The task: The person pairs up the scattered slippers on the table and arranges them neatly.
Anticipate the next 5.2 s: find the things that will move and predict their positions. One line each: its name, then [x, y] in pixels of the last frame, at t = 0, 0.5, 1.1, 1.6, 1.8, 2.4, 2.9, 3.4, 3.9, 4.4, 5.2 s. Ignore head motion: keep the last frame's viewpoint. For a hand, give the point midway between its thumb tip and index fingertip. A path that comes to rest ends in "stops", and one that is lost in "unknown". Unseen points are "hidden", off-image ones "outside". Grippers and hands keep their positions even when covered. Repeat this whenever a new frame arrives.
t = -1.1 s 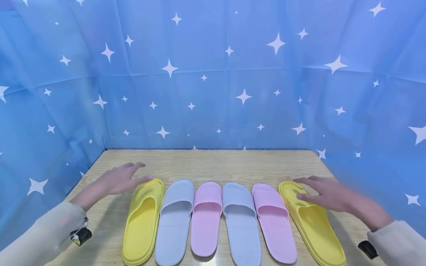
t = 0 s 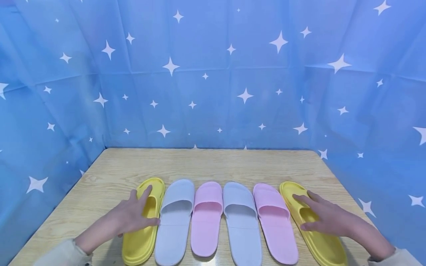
yellow slipper: [142, 219] [144, 211] [145, 201] [145, 199] [145, 199] [145, 199] [145, 199] [145, 199] [145, 192] [147, 185] [148, 179]
yellow slipper: [313, 222] [309, 217] [305, 203] [305, 193] [306, 191] [307, 183] [308, 175] [308, 172] stops
left hand: [161, 203] [161, 195] [160, 188] [160, 186] [160, 186] [160, 186] [160, 189] [160, 191] [159, 184] [159, 177] [162, 173]
right hand: [302, 211] [299, 203] [296, 191] [297, 182] [298, 179] [304, 173] [307, 166] [309, 164] [309, 166] stops

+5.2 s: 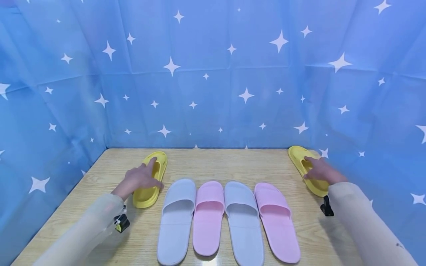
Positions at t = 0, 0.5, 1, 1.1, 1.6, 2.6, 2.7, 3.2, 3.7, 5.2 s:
yellow slipper: [150, 179] [152, 175] [153, 171] [154, 171] [154, 169] [165, 168] [165, 168] [171, 168] [174, 167] [187, 166]
left hand: [164, 173] [166, 168] [166, 164] [166, 164] [169, 161] [179, 160] [180, 160] [184, 159] [188, 159] [201, 158]

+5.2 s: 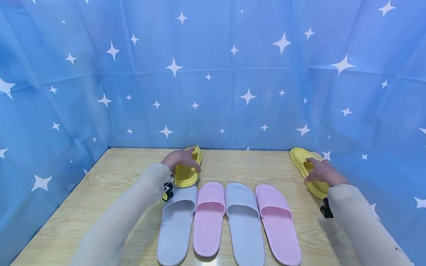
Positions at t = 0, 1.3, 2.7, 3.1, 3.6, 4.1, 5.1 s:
yellow slipper: [188, 166] [200, 166] [216, 167] [222, 168] [230, 169] [237, 169] [256, 168]
left hand: [203, 159] [215, 158] [231, 160] [236, 160] [244, 160] [251, 160] [268, 158]

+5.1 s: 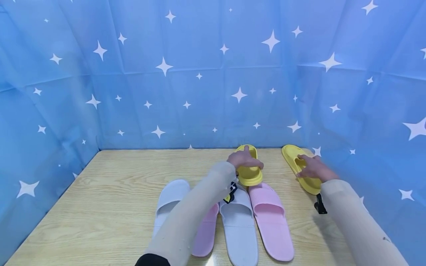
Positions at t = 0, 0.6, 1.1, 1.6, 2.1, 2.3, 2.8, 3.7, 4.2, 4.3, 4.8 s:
yellow slipper: [248, 166] [265, 168] [274, 169] [280, 171] stops
left hand: [260, 156] [269, 160] [276, 165] [285, 169] [288, 172] [284, 172] [260, 166] [218, 190] [219, 214] [218, 216] [218, 225]

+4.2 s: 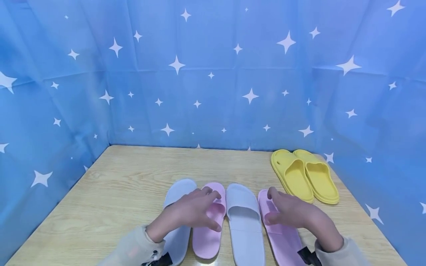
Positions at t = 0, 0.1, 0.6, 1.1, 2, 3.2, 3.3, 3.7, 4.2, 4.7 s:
pink slipper: [209, 219] [209, 219] [209, 219] [210, 220] [210, 220] [210, 213] [210, 213] [211, 212] [210, 211] [213, 202]
pink slipper: [282, 228] [282, 228] [281, 229] [281, 228] [281, 229] [277, 213] [277, 213] [276, 211] [274, 208] [271, 201]
left hand: [226, 215] [225, 218] [225, 227] [223, 231] [223, 231] [224, 223] [224, 224] [225, 223] [226, 222] [227, 210]

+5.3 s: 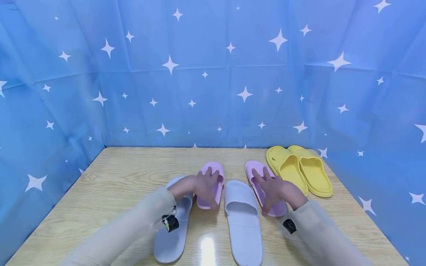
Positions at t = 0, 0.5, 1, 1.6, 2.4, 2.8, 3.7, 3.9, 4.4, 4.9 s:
pink slipper: [210, 185] [211, 177] [213, 173] [221, 168] [229, 165] [232, 165] stops
pink slipper: [265, 188] [263, 182] [261, 179] [259, 175] [258, 170] stops
left hand: [224, 190] [224, 181] [226, 176] [235, 172] [244, 168] [247, 168] [237, 159] [221, 162] [195, 186] [195, 195]
right hand: [263, 192] [261, 185] [260, 182] [258, 177] [256, 172] [255, 170] [254, 168] [252, 169] [239, 195] [239, 209]

